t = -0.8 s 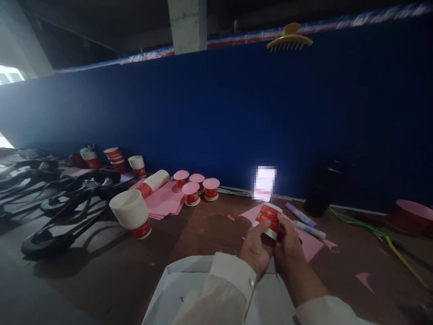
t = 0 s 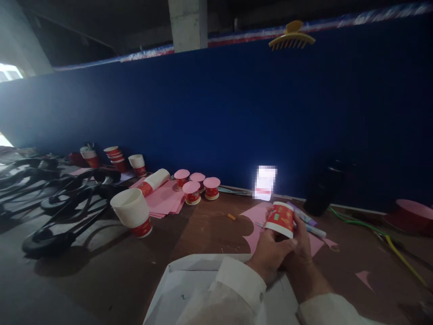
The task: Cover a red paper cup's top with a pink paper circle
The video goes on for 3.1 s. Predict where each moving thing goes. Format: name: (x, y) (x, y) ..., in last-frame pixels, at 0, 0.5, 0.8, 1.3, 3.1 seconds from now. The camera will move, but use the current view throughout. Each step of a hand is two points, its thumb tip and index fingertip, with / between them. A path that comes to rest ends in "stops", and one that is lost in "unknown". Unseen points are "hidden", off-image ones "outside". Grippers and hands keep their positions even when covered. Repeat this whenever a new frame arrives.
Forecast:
red paper cup with white rim: (281, 219) (279, 219) (263, 211) (258, 204) (259, 202)
white marker with orange end: hidden hidden (307, 222) (284, 232) (285, 231)
left hand: (302, 241)/(295, 225) (296, 235)/(289, 223) (267, 217)/(265, 216) (266, 213)/(265, 213) (267, 214)/(269, 219)
right hand: (291, 210)/(276, 210) (289, 210)/(274, 210) (297, 213)/(304, 203) (269, 220)/(266, 216) (271, 220)/(270, 219)

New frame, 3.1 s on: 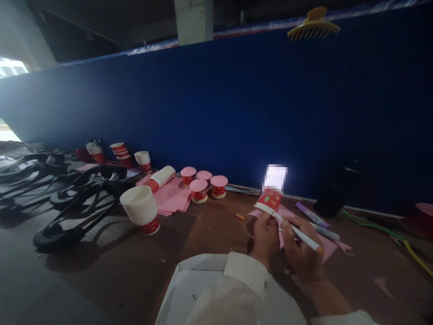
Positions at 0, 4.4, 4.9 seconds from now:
red paper cup with white rim: (269, 202) (301, 216) (284, 208)
white marker with orange end: (300, 234) hidden (321, 225)
left hand: (279, 215)/(280, 220) (285, 223)/(290, 223) unknown

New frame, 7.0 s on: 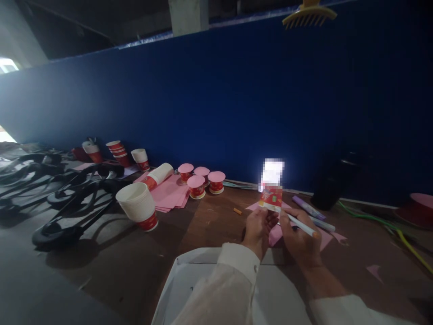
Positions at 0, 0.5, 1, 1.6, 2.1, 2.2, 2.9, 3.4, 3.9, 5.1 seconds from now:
left hand: (269, 205)/(269, 209) (268, 205)/(268, 208) (272, 205)/(270, 209) (272, 205)/(272, 210) (273, 206)/(271, 213) (272, 206)/(271, 213) (273, 205)/(273, 214) (276, 207)/(275, 214) (276, 207)/(276, 214) (272, 205)/(270, 212)

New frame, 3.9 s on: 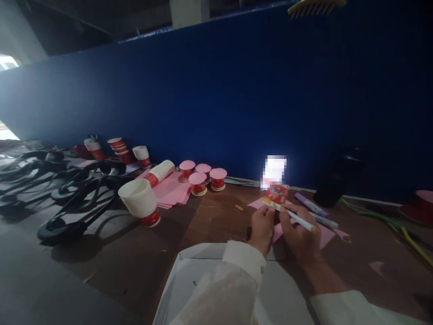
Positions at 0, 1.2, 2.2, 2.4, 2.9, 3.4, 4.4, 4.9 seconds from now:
red paper cup with white rim: (275, 196) (272, 196) (270, 195) (270, 195) (289, 202) (293, 203) (270, 195) (270, 195)
white marker with orange end: (296, 218) (297, 220) (301, 218) (301, 220) (315, 210) (316, 209) (297, 218) (295, 217)
left hand: (278, 203)/(278, 211) (274, 202)/(272, 208) (268, 203)/(269, 205) (265, 203)/(268, 203) (272, 209)/(279, 211) (288, 214)/(290, 215) (274, 202)/(271, 208) unknown
right hand: (282, 209)/(281, 207) (281, 210)/(280, 210) (286, 208)/(284, 210) (287, 207)/(285, 206) (297, 198)/(291, 198) (297, 198)/(295, 198) (284, 208)/(281, 209) (282, 208)/(279, 209)

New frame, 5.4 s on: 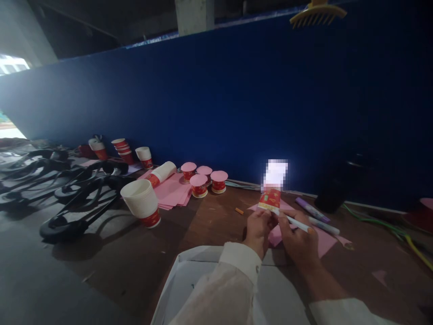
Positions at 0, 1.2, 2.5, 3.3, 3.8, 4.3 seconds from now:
red paper cup with white rim: (270, 199) (270, 198) hidden (271, 199) (280, 201) (288, 205)
white marker with orange end: (295, 223) (296, 223) (301, 222) (304, 222) (307, 218) (309, 217)
right hand: (281, 213)/(279, 214) (282, 213)/(280, 213) (288, 212)/(284, 214) (289, 211)/(287, 213) (292, 204)/(293, 201) (291, 204)/(286, 206)

